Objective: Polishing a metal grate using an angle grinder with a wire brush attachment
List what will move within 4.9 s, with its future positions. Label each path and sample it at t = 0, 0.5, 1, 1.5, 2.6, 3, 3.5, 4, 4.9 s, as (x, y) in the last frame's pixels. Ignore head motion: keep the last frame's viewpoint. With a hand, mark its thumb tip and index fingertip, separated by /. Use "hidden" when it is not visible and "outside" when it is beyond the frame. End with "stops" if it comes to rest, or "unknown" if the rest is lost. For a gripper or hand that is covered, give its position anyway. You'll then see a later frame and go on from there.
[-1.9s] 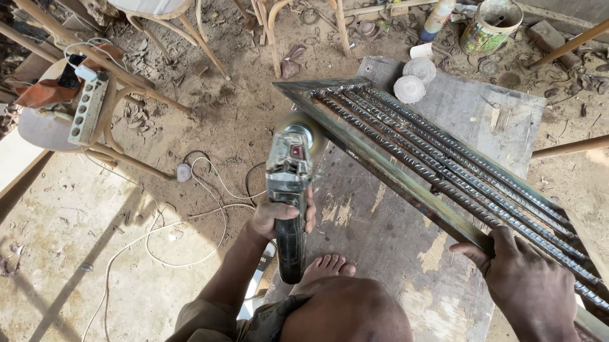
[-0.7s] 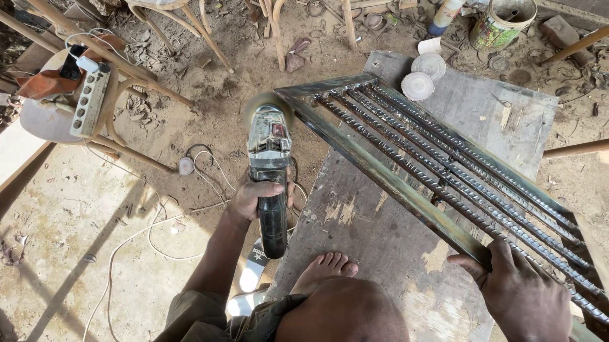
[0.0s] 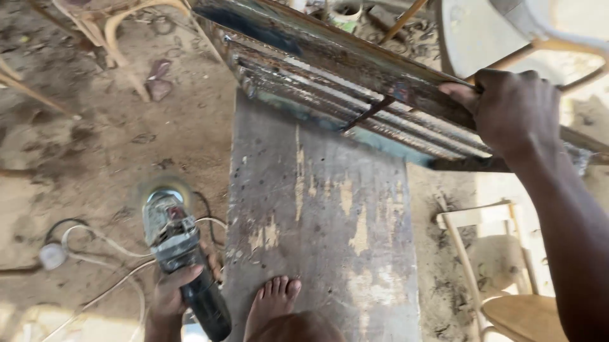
angle grinder with wire brush: (183, 256) (169, 265) (168, 259) (177, 283) (193, 253) (214, 236) (296, 213) (313, 214) (302, 224)
metal grate with rebar bars: (381, 105) (372, 119) (357, 157) (324, 170) (352, 166) (371, 189) (387, 193) stops
left hand: (197, 272)/(203, 244) (188, 281)/(191, 252) (186, 279)/(188, 250) (200, 304)/(195, 274) (216, 274)/(209, 249) (232, 257)/(226, 228) (313, 229)/(306, 218) (317, 234)/(318, 217) (299, 245)/(302, 234)
right hand: (450, 85)/(479, 96) (457, 80)/(476, 130) (439, 153)/(436, 171) (404, 174)/(422, 196) (296, 203)/(302, 230) (327, 245)/(333, 260) (310, 236)/(308, 220) (305, 217)/(322, 213) (271, 239)/(289, 226)

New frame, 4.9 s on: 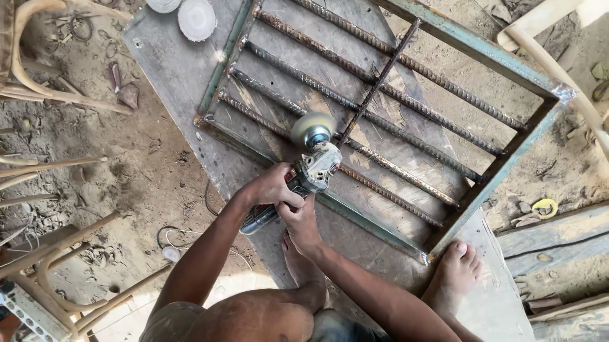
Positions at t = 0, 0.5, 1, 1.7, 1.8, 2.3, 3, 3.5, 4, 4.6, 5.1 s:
angle grinder with wire brush: (303, 179) (294, 171) (302, 172) (297, 167) (299, 167) (309, 171) (312, 160) (320, 146) (338, 120) (349, 103) (370, 72)
left hand: (301, 205)/(304, 190) (292, 198)/(286, 185) (296, 198)/(292, 183) (298, 193)/(288, 177) (297, 196)/(291, 181) (306, 196)/(309, 173) (307, 189)/(309, 165) (316, 175)/(320, 153) (331, 149)/(335, 126) (350, 134)/(354, 116) (372, 100)/(376, 82)
right hand: (276, 206)/(295, 183) (265, 199)/(268, 191) (271, 200)/(275, 188) (269, 194)/(280, 177) (273, 199)/(282, 181) (282, 196)/(288, 182) (281, 185)/(293, 165) (296, 167)/(314, 148) (313, 143)/(334, 127) (323, 122)/(343, 105) (343, 89)/(363, 77)

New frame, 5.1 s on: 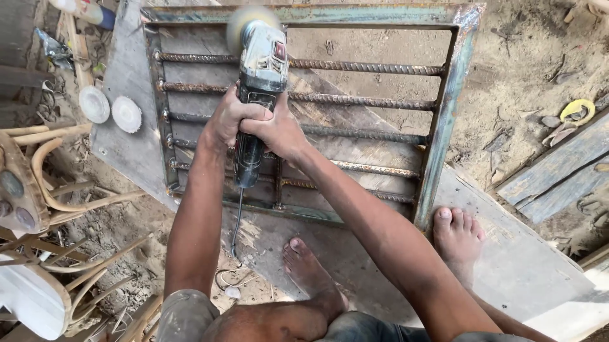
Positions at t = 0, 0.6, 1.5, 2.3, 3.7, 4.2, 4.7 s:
angle grinder with wire brush: (258, 93) (265, 94) (321, 97) (348, 186) (428, 176) (419, 181) (422, 185)
left hand: (274, 115)/(273, 97) (282, 107)/(281, 89) (345, 109)/(339, 94) (358, 213)/(353, 201) (461, 208)/(458, 185) (447, 215)/(446, 195) (452, 219)/(441, 200)
right hand: (237, 121)/(260, 98) (249, 127)/(274, 90) (307, 128)/(327, 91) (371, 217)/(373, 194) (416, 193)/(423, 208) (411, 201)/(423, 214) (425, 204)/(426, 222)

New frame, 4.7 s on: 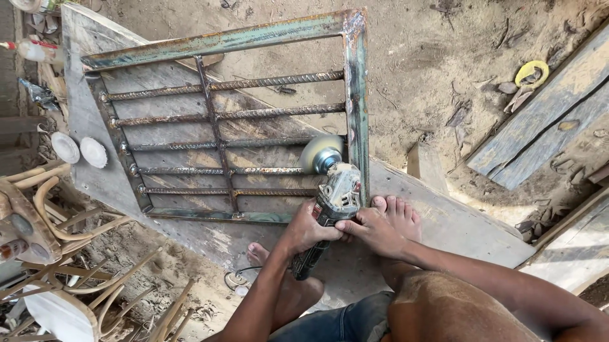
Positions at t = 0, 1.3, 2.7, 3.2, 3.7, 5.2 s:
angle grinder with wire brush: (332, 207) (317, 191) (327, 182) (323, 186) (314, 175) (316, 151)
left hand: (350, 238)/(345, 220) (327, 217)/(328, 197) (338, 215)/(341, 191) (330, 200)/(330, 185) (317, 184)/(315, 176) (320, 174)/(328, 161)
right hand: (340, 222)/(347, 236) (319, 200)/(336, 220) (326, 194)/(339, 214) (334, 174)/(327, 192) (321, 160)/(313, 183) (308, 152)/(312, 155)

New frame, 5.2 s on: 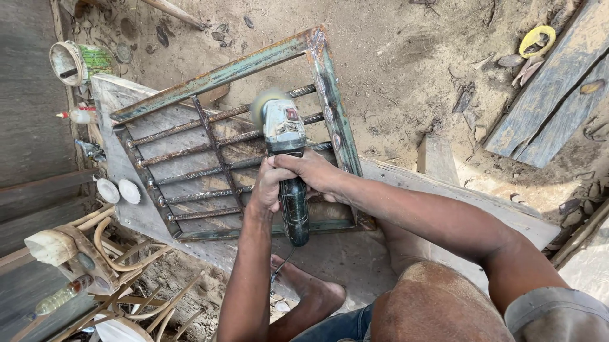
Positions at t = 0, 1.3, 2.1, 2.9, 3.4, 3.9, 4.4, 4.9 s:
angle grinder with wire brush: (286, 160) (258, 134) (281, 127) (277, 153) (280, 152) (275, 149) (281, 149) (287, 148)
left hand: (295, 179)/(302, 166) (265, 123)/(274, 130) (292, 125)/(297, 123) (287, 173)/(263, 144) (278, 174)/(262, 141) (273, 174)/(258, 141) (278, 173)/(266, 136) (282, 172)/(272, 134)
right hand: (273, 162)/(286, 163) (269, 162)/(284, 157) (285, 165)/(300, 150) (274, 195)/(287, 165) (272, 152)/(289, 153) (266, 150)/(280, 152) (280, 147)/(288, 150) (287, 144)/(291, 147)

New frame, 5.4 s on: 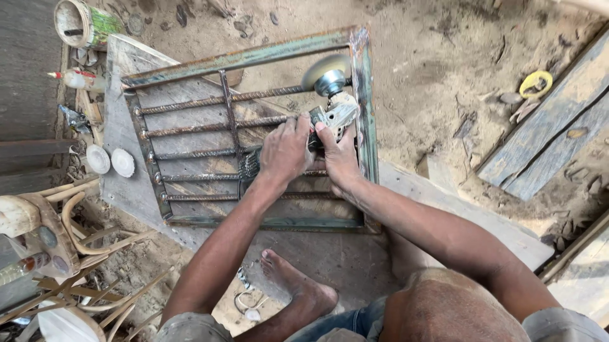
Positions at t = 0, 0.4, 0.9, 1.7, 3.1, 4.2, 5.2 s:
angle grinder with wire brush: (319, 131) (317, 135) (318, 136) (319, 134) (325, 125) (322, 131) (266, 136)
left hand: (305, 146)/(301, 122) (311, 156)/(300, 124) (314, 156)/(305, 127) (317, 145)/(311, 125) (329, 143)/(312, 122) (323, 137)/(313, 125) (272, 155)/(253, 134)
right hand: (315, 115)/(331, 117) (301, 125)/(326, 126) (308, 135)/(335, 138) (305, 132)/(327, 130) (324, 114)/(325, 124) (311, 127)/(331, 126) (292, 165)/(291, 153)

